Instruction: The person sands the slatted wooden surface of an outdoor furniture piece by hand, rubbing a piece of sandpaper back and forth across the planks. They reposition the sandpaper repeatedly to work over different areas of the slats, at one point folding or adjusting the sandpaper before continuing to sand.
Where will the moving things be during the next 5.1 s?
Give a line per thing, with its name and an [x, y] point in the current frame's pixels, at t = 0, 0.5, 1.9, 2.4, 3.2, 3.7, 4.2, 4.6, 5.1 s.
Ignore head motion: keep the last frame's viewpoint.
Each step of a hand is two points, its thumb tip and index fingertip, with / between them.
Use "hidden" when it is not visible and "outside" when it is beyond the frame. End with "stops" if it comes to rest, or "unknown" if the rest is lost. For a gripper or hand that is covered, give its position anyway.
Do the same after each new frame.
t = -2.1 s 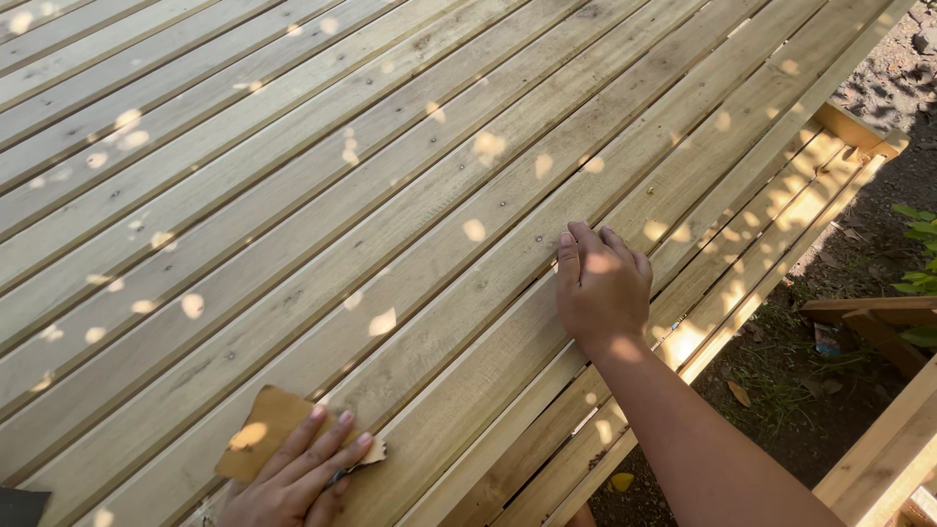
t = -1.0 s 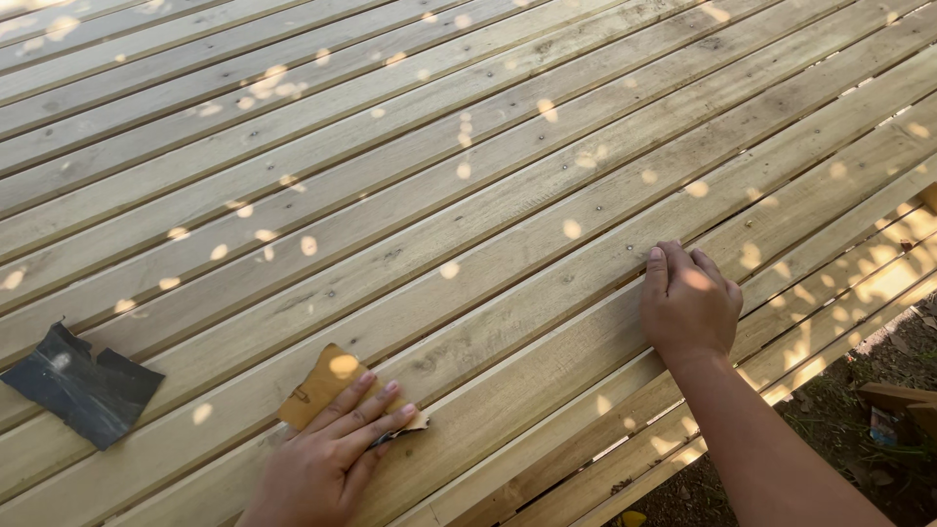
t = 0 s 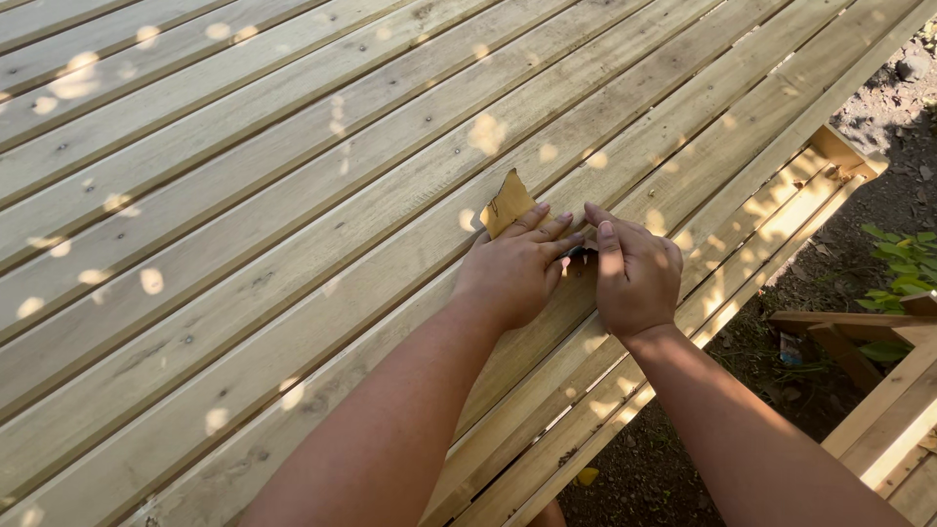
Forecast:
tan-backed black sandpaper: [515, 214] [491, 299] [468, 354] [443, 369] [444, 357] [440, 361] [463, 346] [510, 289] [362, 410]
left hand: [554, 274]/[573, 246] [527, 372]/[547, 348] [511, 403]/[531, 372] [507, 403]/[518, 378] [495, 402]/[503, 378] [494, 411]/[508, 384] [513, 402]/[526, 376] [551, 347]/[565, 330] [400, 479]/[428, 446]
right hand: [606, 227]/[587, 212] [603, 230]/[588, 207] [600, 227]/[593, 205] [595, 228]/[594, 203] [595, 228]/[591, 206] [596, 227]/[593, 207] [599, 223]/[593, 203] [628, 219]/[608, 188] [546, 259]/[561, 225]

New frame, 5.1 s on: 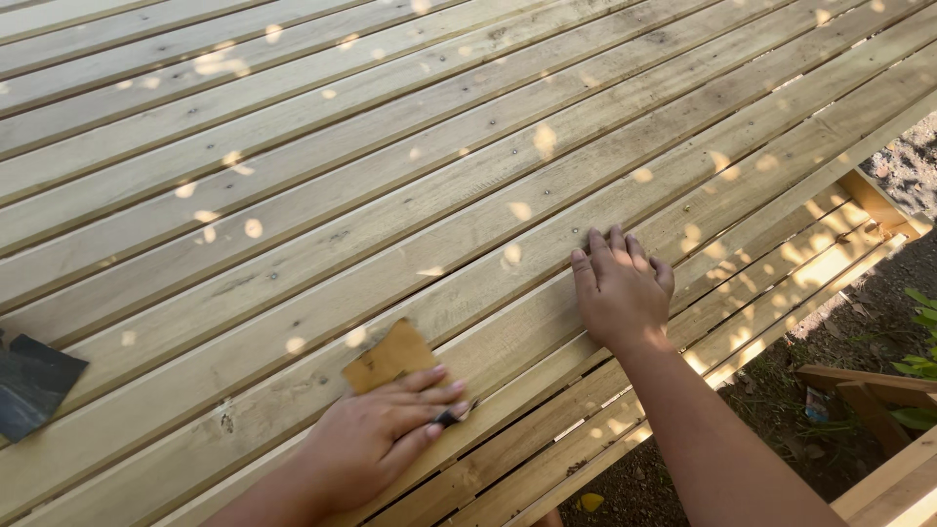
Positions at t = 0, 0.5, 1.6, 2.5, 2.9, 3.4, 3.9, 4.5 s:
tan-backed black sandpaper: [398, 366] [435, 341] [470, 321] [416, 300] [510, 214] [493, 208] [468, 187] [398, 186]
left hand: [425, 430]/[452, 409] [463, 407]/[484, 386] [531, 321]/[531, 311] [494, 309]/[494, 284] [559, 235]/[549, 219] [543, 218]/[534, 196] [516, 183]/[501, 165] [456, 174]/[437, 161]
right hand: [579, 256]/[596, 230] [557, 275]/[577, 244] [648, 241]/[626, 197] [626, 201]/[613, 167] [563, 179]/[538, 166] [529, 165]/[509, 138] [507, 168]/[488, 126] [493, 159]/[482, 113]

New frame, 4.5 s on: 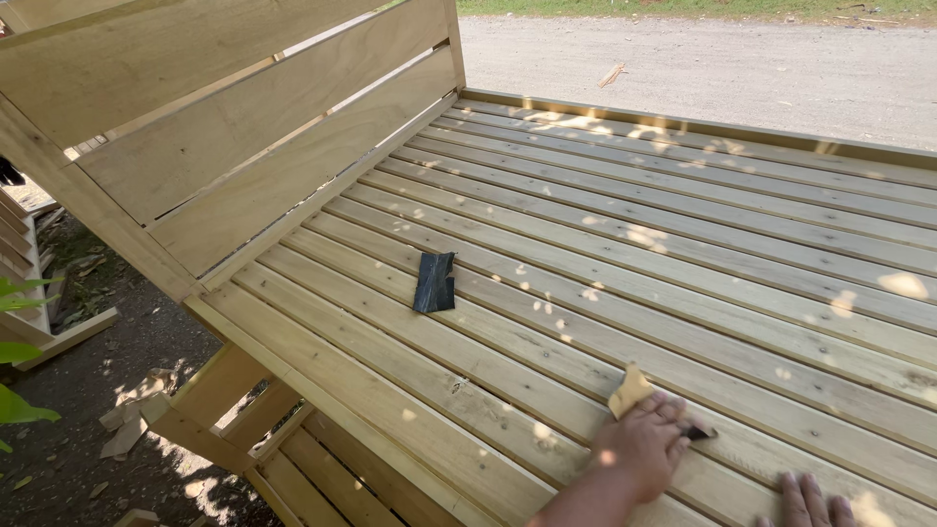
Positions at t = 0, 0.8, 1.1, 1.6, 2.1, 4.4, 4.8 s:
tan-backed black sandpaper: [637, 395] [695, 417] [566, 348] [519, 344] [602, 397] [513, 447] outside
left hand: [691, 438]/[692, 414] [741, 452]/[745, 434] [610, 372]/[609, 355] [566, 368]/[569, 346] [640, 440]/[647, 416] [541, 519]/[554, 505] outside
right hand: [750, 470]/[782, 425] [748, 453]/[783, 407] [750, 461]/[786, 413] [747, 490]/[786, 445] [761, 492]/[791, 444] outside outside

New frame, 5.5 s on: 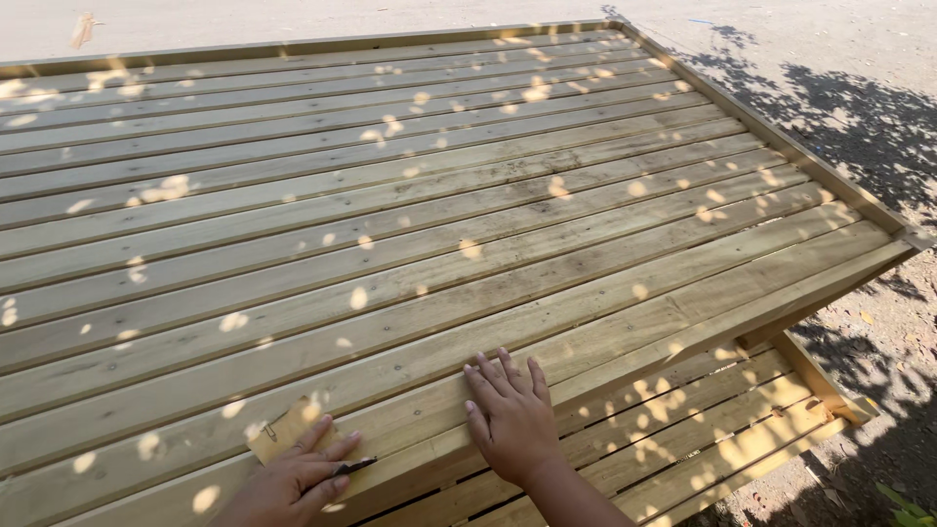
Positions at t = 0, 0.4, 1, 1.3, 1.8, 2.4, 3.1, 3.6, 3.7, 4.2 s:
tan-backed black sandpaper: [293, 436] [532, 344] [656, 335] [611, 341] [416, 340] [478, 411] [457, 433] [615, 365] [655, 350] [745, 294]
left hand: [345, 481]/[358, 443] [582, 379]/[579, 367] [667, 308]/[663, 308] [612, 318]/[611, 316] [446, 375]/[435, 367] [460, 452]/[486, 403] [453, 444]/[457, 395] [622, 375]/[607, 356] [659, 358]/[644, 341] [802, 292]/[792, 284]
right hand: [473, 403]/[471, 363] [627, 345]/[621, 320] [676, 308]/[682, 304] [639, 319]/[648, 315] [543, 364]/[545, 351] [515, 397]/[533, 420] [467, 443]/[470, 462] [650, 369]/[639, 391] [683, 355]/[672, 379] [814, 280]/[805, 297]

